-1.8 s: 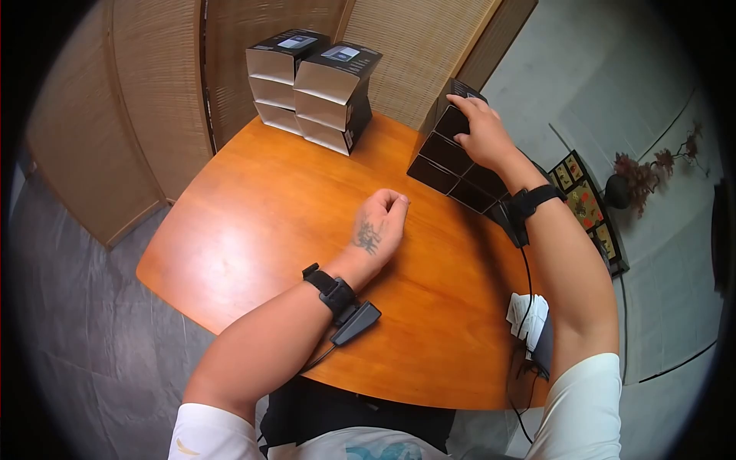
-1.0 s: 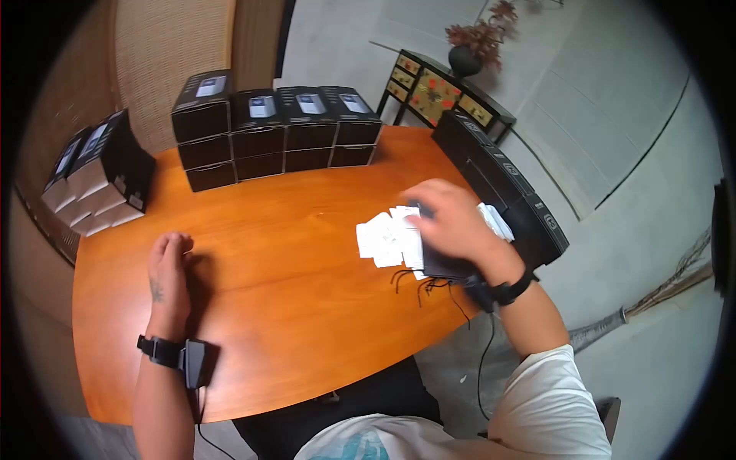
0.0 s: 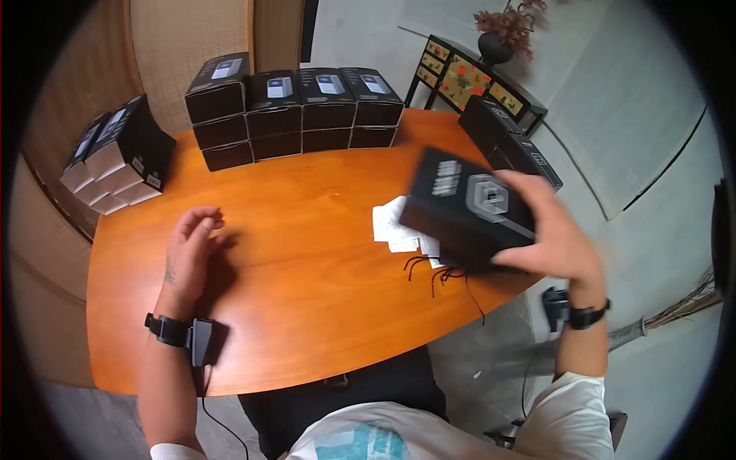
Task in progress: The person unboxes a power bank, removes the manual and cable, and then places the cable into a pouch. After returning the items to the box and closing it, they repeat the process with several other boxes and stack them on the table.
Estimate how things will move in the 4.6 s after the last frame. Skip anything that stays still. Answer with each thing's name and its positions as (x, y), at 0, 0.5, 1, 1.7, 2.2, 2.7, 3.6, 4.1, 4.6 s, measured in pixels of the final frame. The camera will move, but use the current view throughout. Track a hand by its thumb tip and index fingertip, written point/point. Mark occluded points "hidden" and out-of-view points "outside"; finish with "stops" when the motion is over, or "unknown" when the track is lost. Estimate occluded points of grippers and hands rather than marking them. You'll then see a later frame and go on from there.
black box with robot drawing: (471, 213) (200, 234) (255, 252) (254, 258) (257, 272) (244, 280) (282, 287) stops
left hand: (208, 221)/(214, 210) (210, 240)/(205, 195) (201, 213)/(218, 214) (193, 208)/(216, 214) (212, 221)/(226, 223) (203, 211)/(234, 212) (224, 266)/(242, 229) stops
right hand: (500, 259)/(503, 176) (268, 268)/(276, 189) (306, 204)/(298, 170) (297, 230)/(289, 197) (289, 248)/(296, 235) (281, 308)/(247, 306) (398, 227)/(400, 202) (400, 222)/(396, 186) (394, 215)/(393, 199)

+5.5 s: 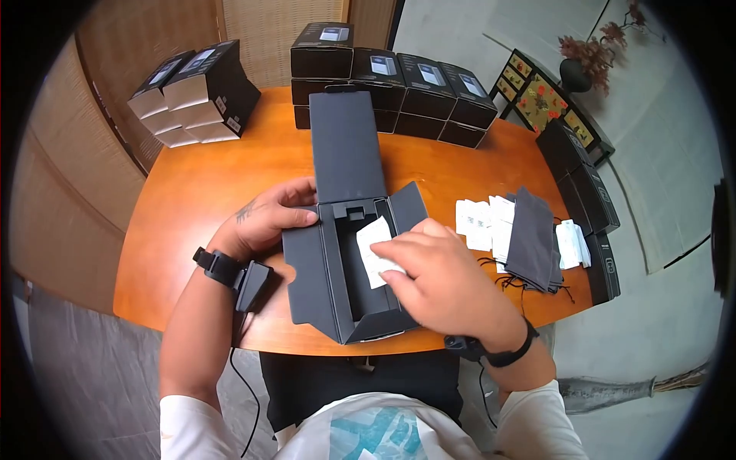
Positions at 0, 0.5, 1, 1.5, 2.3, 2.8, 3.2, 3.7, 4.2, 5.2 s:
black box with robot drawing: (359, 270) (360, 267) (366, 266) (365, 265) (364, 266) (363, 268) (361, 269) (359, 269) (355, 267) (374, 272)
small white card: (377, 250) (370, 274) (361, 278) (361, 278) (361, 278) (361, 278) hidden hidden hidden hidden
long white folded manual: (505, 224) (505, 224) (505, 224) (505, 224) (506, 230) (517, 188) (357, 263) (355, 257) (358, 252) (367, 279)
right hand: (388, 276)/(380, 253) (397, 298)/(391, 273) (446, 273)/(446, 254) (517, 255)/(517, 250) (508, 256)/(514, 258) (548, 226)/(545, 221) (384, 328)/(386, 322) (379, 316)/(379, 312) (352, 309)/(363, 293) (570, 257)/(579, 250)

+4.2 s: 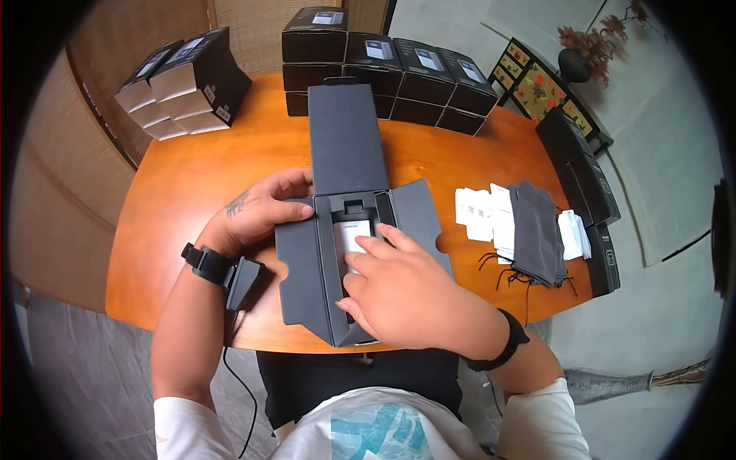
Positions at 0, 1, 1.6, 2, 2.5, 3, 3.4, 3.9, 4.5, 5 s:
black box with robot drawing: (351, 260) (372, 264) (370, 264) (369, 265) (370, 267) (356, 265) stops
long white folded manual: (353, 244) (363, 271) stops
cable in white wrapper: hidden (570, 231) (573, 229) (580, 227) (552, 242) (550, 73) (265, 90) (309, 72) (289, 108) (292, 131)
gray drawstring pouch: (537, 233) (537, 233) (537, 233) (537, 233) (539, 228) (511, 101) (267, 139) (302, 141) (277, 145) (295, 163)
left hand: (313, 212)/(333, 187) (316, 214)/(327, 184) (315, 214)/(328, 184) (316, 212)/(329, 183) (311, 184)/(322, 172) (291, 166)/(283, 119) (288, 153)/(235, 80) (279, 169)/(280, 110) (259, 152)/(272, 128) (275, 168)/(281, 153)
right hand: (348, 305)/(360, 288) (570, 248)/(580, 242) (555, 251)/(564, 247) (582, 250)/(578, 242) (554, 266)/(555, 261) (542, 141)/(529, 114) (263, 151)/(259, 143) (318, 133)/(316, 105) (334, 155)/(294, 124) (348, 163)/(322, 137)

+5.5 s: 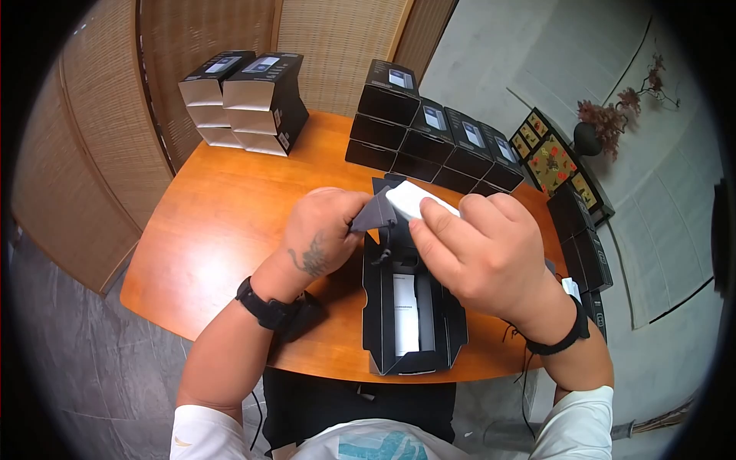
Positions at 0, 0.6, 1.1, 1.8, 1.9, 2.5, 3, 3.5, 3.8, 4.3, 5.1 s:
cable in white wrapper: (416, 202) (420, 208) (434, 217) (432, 229) (430, 233) (443, 230) (363, 182) hidden hidden hidden hidden
gray drawstring pouch: (374, 212) (368, 206) (368, 225) (372, 240) (373, 244) (366, 233) (312, 199) (286, 209) (321, 163) (335, 182) (464, 201)
left hand: (359, 220)/(375, 202) (351, 218)/(374, 189) (373, 231)/(384, 214) (377, 232)/(384, 228) (378, 239)/(387, 231) (389, 248)/(408, 215) (285, 135)/(324, 137) (253, 153)/(292, 130) (306, 178)/(318, 153) (309, 164)/(320, 149) (495, 186)/(490, 172)
right hand: (439, 243)/(431, 224) (446, 238)/(440, 222) (452, 260)/(461, 255) (456, 267)/(464, 264) (460, 262)/(468, 262) (453, 238)/(447, 226) (365, 193)/(374, 178) (341, 168)/(347, 166) (374, 117)/(372, 114) (357, 178)/(341, 164) (523, 240)/(499, 186)

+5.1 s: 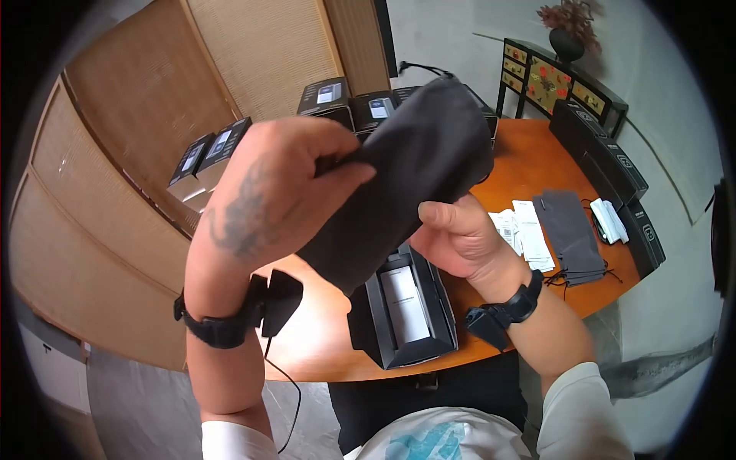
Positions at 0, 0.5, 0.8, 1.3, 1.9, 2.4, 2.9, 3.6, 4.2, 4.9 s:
gray drawstring pouch: (399, 184) (437, 201) (418, 198) (418, 218) (432, 207) (412, 255) (427, 271) (415, 305) (417, 299) (420, 308)
left hand: (354, 177)/(339, 169) (431, 204)/(422, 185) (397, 183)/(408, 177) (362, 190)/(376, 168) (391, 233)/(415, 196) (412, 261)/(394, 204) (400, 272)/(400, 225) (387, 282)/(398, 249) (400, 273)/(408, 256) (404, 306)/(418, 286)
right hand: (430, 207)/(391, 163) (452, 197)/(437, 173) (441, 209)/(429, 184) (467, 205)/(437, 192) (437, 238)/(438, 168) (424, 242)/(421, 189) (427, 261)/(417, 225) (402, 287)/(398, 248) (438, 244)/(426, 232) (428, 221)/(432, 220)

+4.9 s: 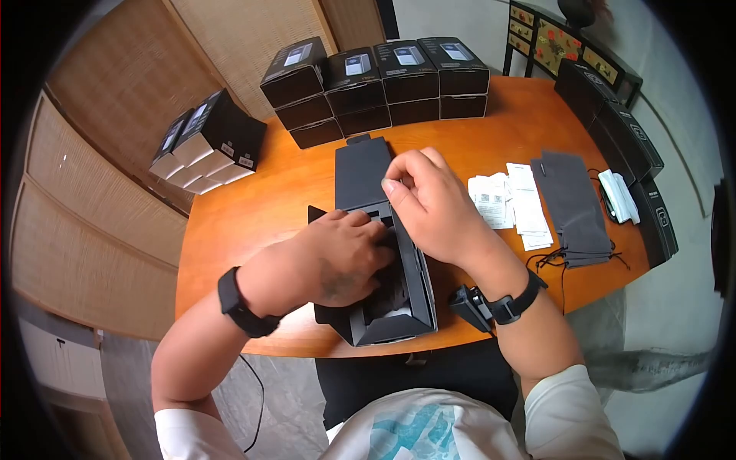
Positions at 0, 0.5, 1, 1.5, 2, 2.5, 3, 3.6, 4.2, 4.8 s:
black box with robot drawing: (379, 274) (387, 268) (377, 264) (357, 272) (364, 280) (361, 282) (360, 280) (335, 232) (353, 225) (368, 211)
black printed box sleeve: (199, 127) (199, 127) (199, 127) (199, 127) (199, 127) (199, 127) (199, 127) (199, 127) (208, 120) (252, 189)
left hand: (366, 282)/(385, 259) (347, 247)/(345, 222) (351, 203)/(349, 174) (332, 226)/(353, 209) (328, 243)/(359, 236) (336, 245)/(361, 236) (346, 245)/(363, 234) (300, 187)/(305, 174) (194, 130)/(197, 133) (196, 197)/(205, 194)
right hand: (387, 185)/(394, 184) (387, 234)/(381, 231) (394, 251)/(395, 249) (423, 209)/(424, 194) (439, 295)/(430, 284) (412, 347)/(403, 332) (374, 381)/(398, 337) (347, 301)/(339, 230) (368, 299)/(351, 234) (398, 271)/(388, 206)

